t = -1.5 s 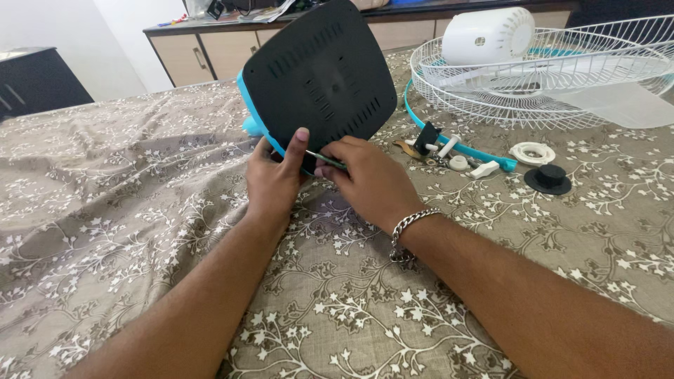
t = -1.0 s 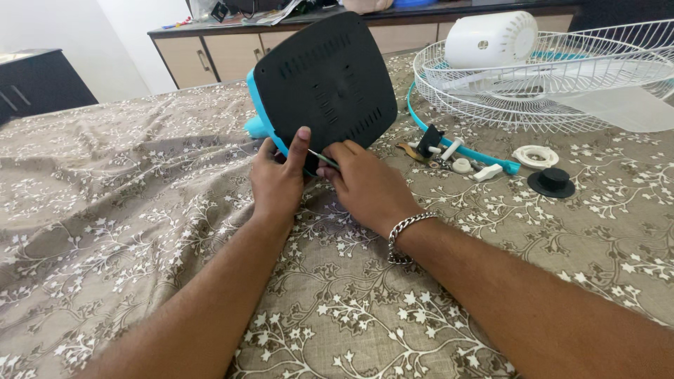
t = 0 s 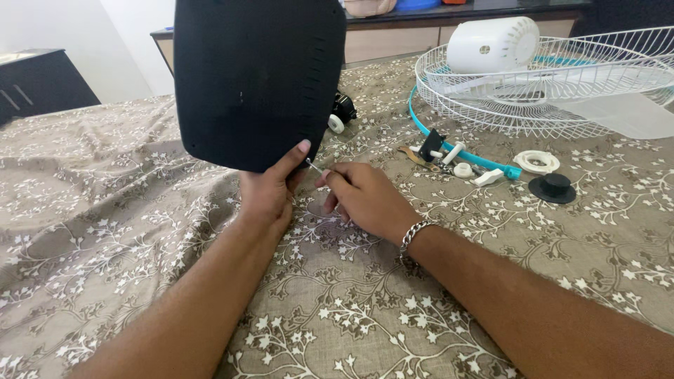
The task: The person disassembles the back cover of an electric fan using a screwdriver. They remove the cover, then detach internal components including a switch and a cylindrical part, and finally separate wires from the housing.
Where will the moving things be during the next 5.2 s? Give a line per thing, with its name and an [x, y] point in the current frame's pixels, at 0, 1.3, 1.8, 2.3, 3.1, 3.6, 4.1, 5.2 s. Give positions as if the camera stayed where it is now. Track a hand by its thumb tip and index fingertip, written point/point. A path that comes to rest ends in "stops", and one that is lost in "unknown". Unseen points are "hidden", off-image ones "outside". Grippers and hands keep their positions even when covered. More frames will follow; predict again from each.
black vented cover plate: [258, 74] [262, 75] [276, 75] [265, 74] [301, 80] [307, 81] [316, 106] [311, 114]
turquoise fan base housing: hidden hidden [194, 77] [205, 82] [223, 90] [235, 87] [248, 106] [300, 43]
green-handled screwdriver: [327, 175] [333, 173] [335, 173] [334, 172] [343, 174] [343, 173] [351, 161] [387, 125]
left hand: [305, 150]/[273, 133] [309, 147]/[280, 129] [314, 146]/[277, 127] [311, 148]/[277, 128] [324, 157]/[300, 135] [329, 158]/[310, 143] [301, 149]/[283, 141] [307, 105]/[247, 50]
right hand: [330, 175]/[321, 187] [332, 176]/[325, 189] [330, 173]/[323, 188] [332, 174]/[323, 185] [331, 173]/[340, 188] [338, 176]/[350, 191] [345, 164]/[353, 161] [367, 157]/[385, 135]

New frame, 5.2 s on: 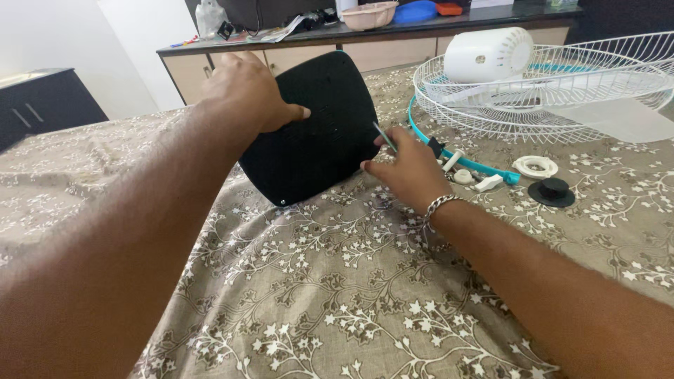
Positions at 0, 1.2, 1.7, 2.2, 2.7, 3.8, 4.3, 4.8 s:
black vented cover plate: [313, 128] [329, 135] [322, 131] [305, 155] [321, 143] [453, 61] [409, 38] [319, 194]
turquoise fan base housing: [300, 65] [345, 70] [308, 70] [281, 132] stops
green-handled screwdriver: [386, 138] [408, 130] [404, 129] hidden hidden [480, 111] [468, 107] [427, 142]
left hand: [309, 120]/[251, 70] [349, 130]/[306, 65] [295, 96]/[268, 81] [211, 139]/[191, 139] [212, 149]/[226, 167] [297, 244]/[291, 244] [378, 210]/[376, 193] [210, 149]/[294, 157]
right hand: [368, 169]/[384, 147] [370, 155]/[394, 140] [388, 125]/[384, 135] [379, 121]/[372, 134] [399, 118]/[388, 134] [443, 94]/[462, 88] [420, 110]/[456, 76] [394, 173]/[409, 147]

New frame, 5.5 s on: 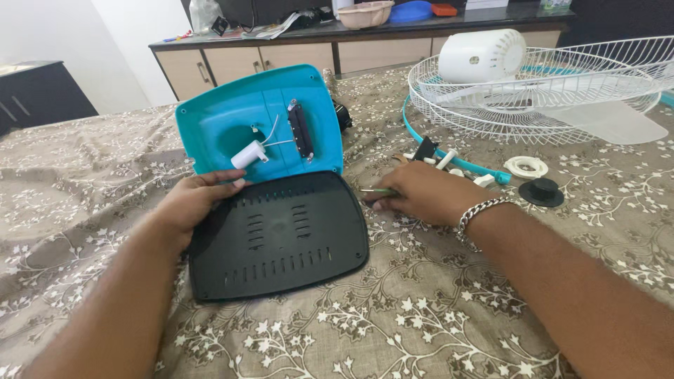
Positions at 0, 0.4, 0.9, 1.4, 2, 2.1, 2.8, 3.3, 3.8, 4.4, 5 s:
black vented cover plate: [278, 236] [298, 226] [300, 226] [316, 230] [313, 236] [314, 235] [314, 236] [313, 236] [314, 235] [316, 239] [156, 250]
green-handled screwdriver: [383, 192] [379, 191] [380, 183] [392, 150] [403, 166] [399, 168] [402, 176] [401, 176] [385, 163] [384, 173] [383, 176]
left hand: [239, 184]/[247, 177] [262, 179]/[256, 167] [280, 185]/[264, 179] [297, 193]/[290, 187] [291, 192]/[287, 190] [290, 191]/[286, 189] [290, 193]/[285, 191] [289, 193]/[285, 191] [291, 193]/[286, 189] [289, 191]/[283, 189] [122, 211]/[127, 214]
right hand: [381, 208]/[369, 198] [392, 199]/[392, 196] [399, 205]/[392, 193] [387, 182]/[386, 172] [391, 202]/[391, 187] [391, 204]/[390, 192] [421, 187]/[421, 180] [414, 187]/[414, 178] [383, 178]/[378, 175] [378, 180]/[374, 175] [376, 183]/[374, 181]

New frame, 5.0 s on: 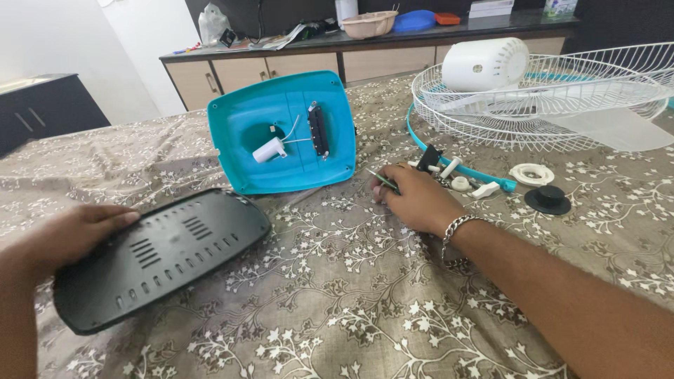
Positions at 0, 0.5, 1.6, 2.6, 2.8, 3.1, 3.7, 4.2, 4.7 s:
black vented cover plate: [163, 256] [105, 259] [113, 260] stops
turquoise fan base housing: [282, 133] [282, 133] [289, 134] [299, 138] stops
green-handled screwdriver: [386, 182] [384, 181] [375, 175] [345, 177] [340, 182] [341, 188] [336, 194] [332, 195] [325, 194]
white cylindrical capacitor with wires: [269, 151] [269, 151] [269, 151] [297, 160] [294, 163] [292, 166] [295, 172] [295, 173] [297, 165]
left hand: [131, 218]/[135, 221] [48, 251]/[45, 255] [242, 167]/[225, 161] [308, 183]/[298, 148] [306, 175]/[297, 149] [305, 175]/[298, 151] [315, 178]/[302, 157] [312, 179]/[305, 162] [306, 183]/[304, 172]
right hand: [379, 189]/[378, 188] [375, 190]/[376, 188] [370, 182]/[367, 168] [329, 181]/[344, 176] [322, 178]/[340, 176] [328, 184]/[346, 183] [320, 192]/[338, 184] [317, 193]/[334, 184] [307, 200]/[327, 188]

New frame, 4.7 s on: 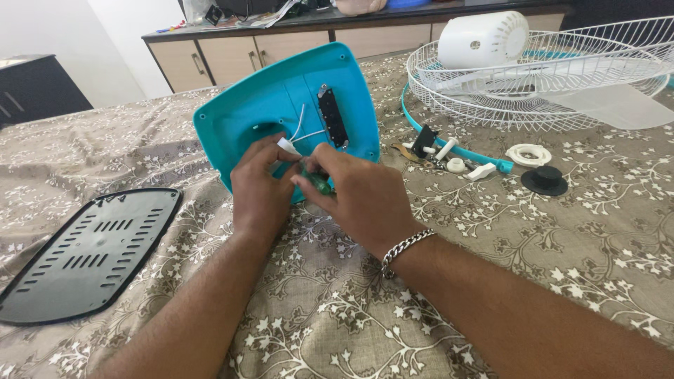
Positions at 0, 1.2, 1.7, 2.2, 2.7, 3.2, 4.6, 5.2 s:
green-handled screwdriver: [314, 179] [300, 174] [293, 168] hidden hidden hidden hidden hidden
white cylindrical capacitor with wires: [284, 148] [276, 156] stops
left hand: [296, 168]/[293, 156] [298, 166]/[268, 137] [294, 162]/[267, 139] [295, 162]/[264, 144] [290, 167]/[263, 144] [294, 166]/[262, 143] [290, 169]/[282, 147] [291, 164]/[280, 142]
right hand: [295, 185]/[317, 172] [296, 181]/[295, 167] [296, 199]/[258, 177] [303, 186]/[281, 161] [306, 189]/[277, 174] [304, 188]/[286, 175] [308, 197]/[283, 179] [311, 193]/[285, 173]

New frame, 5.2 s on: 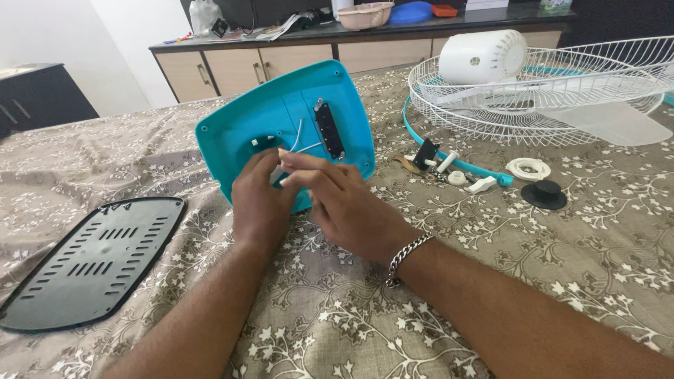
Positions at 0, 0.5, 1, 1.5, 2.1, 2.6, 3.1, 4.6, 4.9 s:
green-handled screwdriver: hidden [301, 173] [309, 195] [320, 171] [350, 152] [340, 171] [341, 172] [352, 161] [358, 155]
white cylindrical capacitor with wires: [279, 168] [279, 169] [279, 163] [281, 163] [297, 171] [295, 170] [303, 181] stops
left hand: [295, 174]/[285, 153] [294, 176]/[291, 161] [292, 177]/[293, 161] [296, 169]/[294, 161] [318, 175]/[305, 152] [310, 168]/[302, 155] [309, 163]/[315, 158] [309, 176]/[292, 156] [316, 179]/[308, 150]
right hand: [315, 203]/[290, 184] [311, 205]/[288, 194] [310, 211]/[290, 192] [311, 184]/[312, 170] [334, 155]/[337, 147] [323, 176]/[318, 166] [323, 182]/[326, 188] [333, 162]/[338, 157] [337, 168]/[344, 163]

